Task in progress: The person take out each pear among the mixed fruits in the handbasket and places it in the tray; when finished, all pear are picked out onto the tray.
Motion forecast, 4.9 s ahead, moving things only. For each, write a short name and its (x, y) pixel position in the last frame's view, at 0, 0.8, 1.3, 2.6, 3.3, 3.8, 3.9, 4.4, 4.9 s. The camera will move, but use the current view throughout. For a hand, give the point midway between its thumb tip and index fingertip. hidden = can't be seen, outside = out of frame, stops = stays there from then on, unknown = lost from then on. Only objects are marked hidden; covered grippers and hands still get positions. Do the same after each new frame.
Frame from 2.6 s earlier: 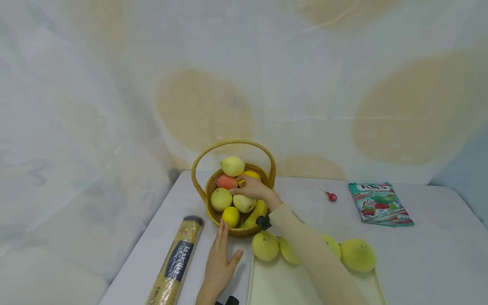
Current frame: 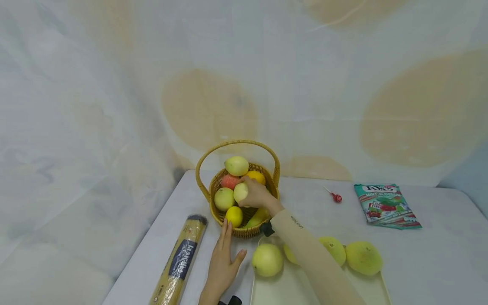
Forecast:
pale yellow pear: (244, 194) (246, 184) (244, 182) (266, 215) (271, 260) (267, 295) (265, 296) (266, 293) (269, 279)
round yellow pear: (268, 260) (269, 266) (269, 266) (269, 266) (269, 266) (269, 266) (269, 266) (271, 254) (268, 243)
right hand: (240, 193) (243, 183) (243, 181) (262, 214) (264, 257) (261, 293) (260, 296) (260, 296) (261, 278)

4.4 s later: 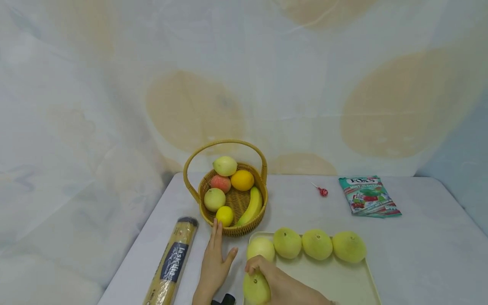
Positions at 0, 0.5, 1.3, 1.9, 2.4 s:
pale yellow pear: (258, 288) (260, 274) stops
round yellow pear: (261, 250) (259, 239) stops
right hand: (251, 291) (253, 274) (250, 240) (233, 198) unknown

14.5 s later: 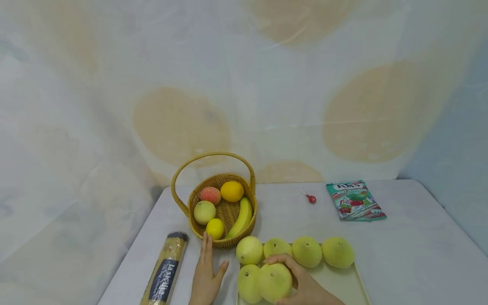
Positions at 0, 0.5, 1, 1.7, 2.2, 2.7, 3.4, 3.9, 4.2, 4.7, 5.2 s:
right hand: (272, 277) (276, 281) (277, 283) (285, 283) (269, 265) (240, 222) (213, 203) (203, 202) (202, 202) (201, 199) (200, 198)

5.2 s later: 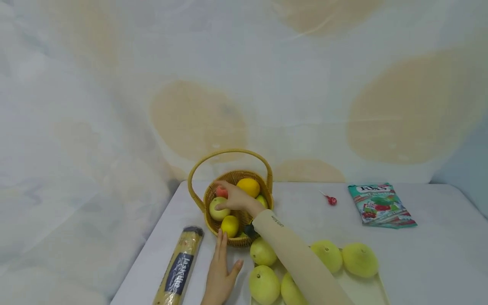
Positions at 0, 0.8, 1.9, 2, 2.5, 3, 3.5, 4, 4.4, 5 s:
pale yellow-green pear: (220, 208) (219, 209) (220, 200) (220, 199) (225, 197) (229, 196) (238, 197) (246, 199) (254, 202) (266, 211)
right hand: (215, 194) (215, 206) (215, 202) (215, 201) (220, 200) (224, 199) (232, 200) (241, 201) (249, 202) (261, 213)

